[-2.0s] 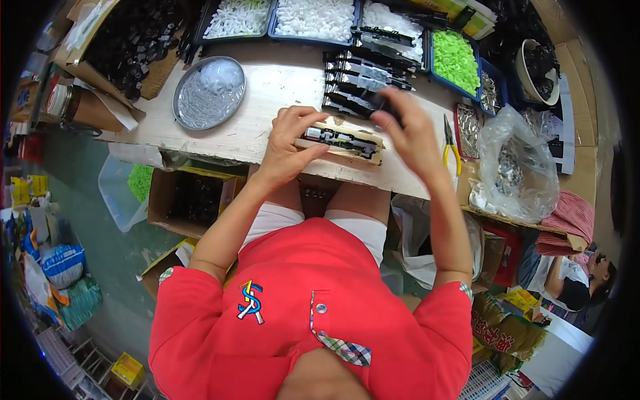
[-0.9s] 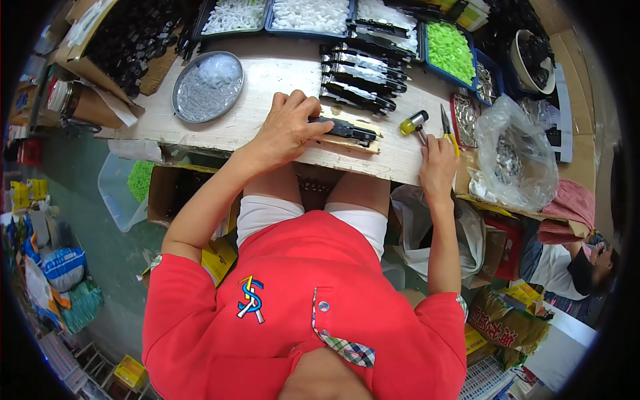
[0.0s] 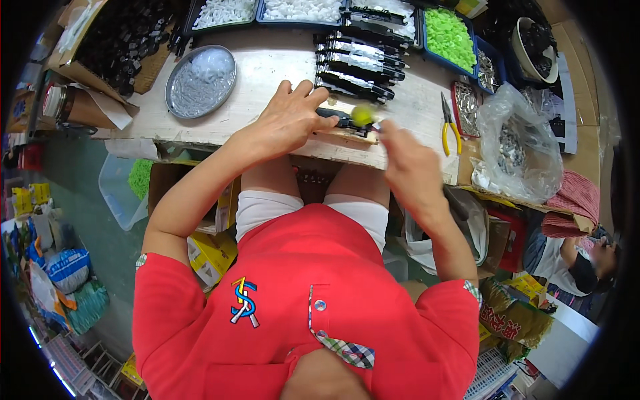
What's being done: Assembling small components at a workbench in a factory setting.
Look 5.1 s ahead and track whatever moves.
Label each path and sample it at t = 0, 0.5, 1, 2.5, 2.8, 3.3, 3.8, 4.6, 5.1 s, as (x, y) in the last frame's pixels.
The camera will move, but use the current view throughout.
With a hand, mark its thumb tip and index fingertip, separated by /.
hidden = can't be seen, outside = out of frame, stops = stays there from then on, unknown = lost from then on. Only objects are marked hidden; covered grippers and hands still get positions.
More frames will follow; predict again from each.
yellow-faced mallet with black grip: (394, 146) (382, 135) (368, 97) (436, 153) stops
black plastic housing with fitted mechanism: (340, 124) (340, 124) (326, 123) (375, 21) hidden hidden hidden hidden hidden
black plastic housing cover: (340, 118) (331, 116) (334, 118) (377, 23) hidden hidden hidden hidden hidden
black plastic housing half: hidden hidden hidden hidden (412, 7) (396, 116) (364, 114) (315, 113) (315, 115)
left hand: (306, 122)/(332, 120) (303, 118)/(329, 85) (310, 132)/(322, 115) (341, 41)/(352, 39) (176, 47)/(173, 43) (167, 50)/(160, 49) (163, 92)/(162, 86) (152, 103)/(150, 94) (227, 85)/(226, 76)
right hand: (381, 140)/(385, 133) (367, 132)/(359, 113) (362, 90)/(361, 87) (420, 32)/(409, 24) (405, 17)/(394, 13) (399, 94)/(386, 83) (328, 130)/(311, 117) (331, 137)/(307, 122) (319, 135)/(315, 111)

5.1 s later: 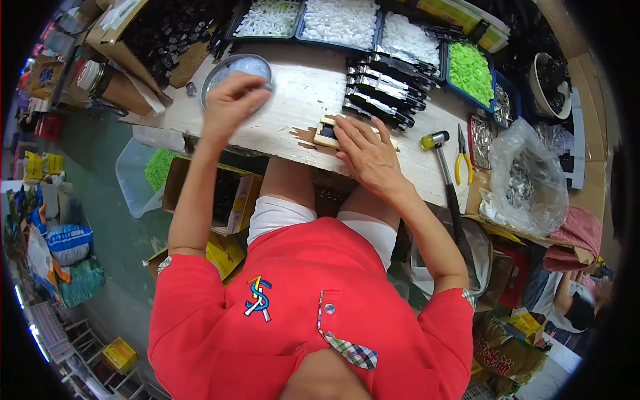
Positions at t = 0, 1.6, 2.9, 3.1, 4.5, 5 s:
black plastic housing half: (340, 134) (354, 141) stops
small white plastic part: hidden hidden hidden (355, 31) (349, 128) (342, 129)
left hand: (263, 94)/(262, 85) (327, 42)/(325, 34) (365, 49)/(367, 44) (355, 35)/(359, 31) (346, 134)/(353, 124) (338, 133)/(340, 123)
right hand: (342, 153)/(340, 129) (480, 130)/(480, 124) (480, 131)/(479, 127) (482, 130)/(481, 126) (357, 134)/(358, 128) (353, 136)/(354, 134)

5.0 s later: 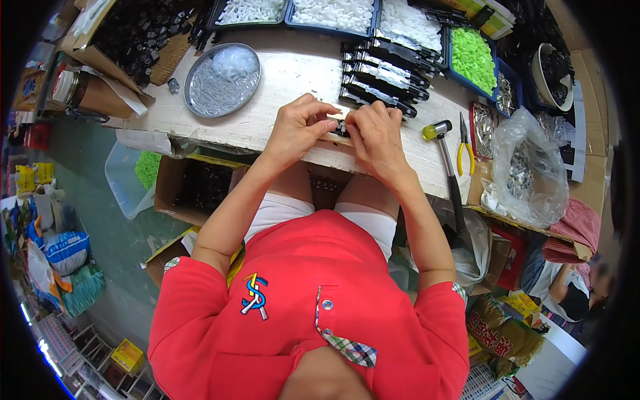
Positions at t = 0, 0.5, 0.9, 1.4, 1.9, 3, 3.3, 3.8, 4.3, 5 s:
small white plastic part: hidden hidden hidden (424, 15) (385, 135) (347, 128) hidden hidden hidden hidden
small metal spring: hidden hidden hidden (444, 128) (388, 129) hidden hidden hidden hidden hidden
left hand: (335, 124)/(337, 114) (340, 128)/(335, 116) (400, 25)/(401, 20) (418, 23)/(419, 21) (379, 139)/(381, 132) (343, 139)/(347, 122) (348, 133)/(349, 123) (452, 69)/(451, 65) (441, 72)/(447, 67) (472, 54)/(472, 52)
right hand: (352, 127)/(352, 125) (381, 120)/(382, 117) (437, 122)/(439, 120) (448, 124)/(448, 121) (396, 112)/(393, 108) (359, 141)/(357, 132) (373, 140)/(368, 129) (478, 130)/(479, 127) (477, 130)/(476, 126) (485, 131)/(485, 128)

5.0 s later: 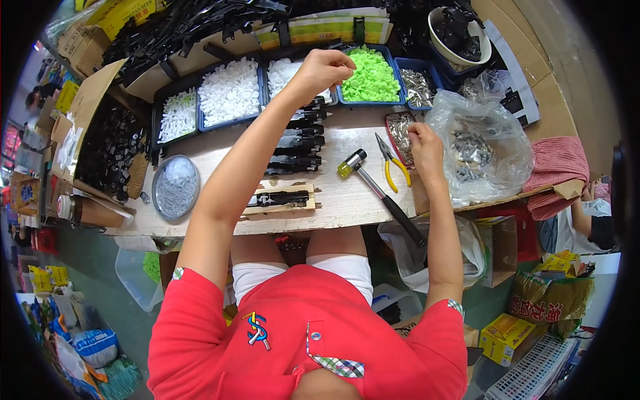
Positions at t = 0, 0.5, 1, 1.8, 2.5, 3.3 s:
small green plastic part: (353, 70) (301, 200) (286, 208) (270, 199) (274, 194) hidden
small metal spring: (410, 133) (306, 191) (291, 209) (274, 200) hidden hidden
left hand: (349, 75)/(352, 72) (302, 206)/(309, 194) (287, 215)/(290, 205) (267, 205)/(269, 198) (273, 203)/(272, 198) (280, 198)/(278, 193)
right hand: (409, 134)/(409, 131) (311, 186)/(310, 185) (289, 200)/(290, 200) (279, 206)/(276, 201) (287, 199)/(286, 194) (385, 149)/(384, 144)

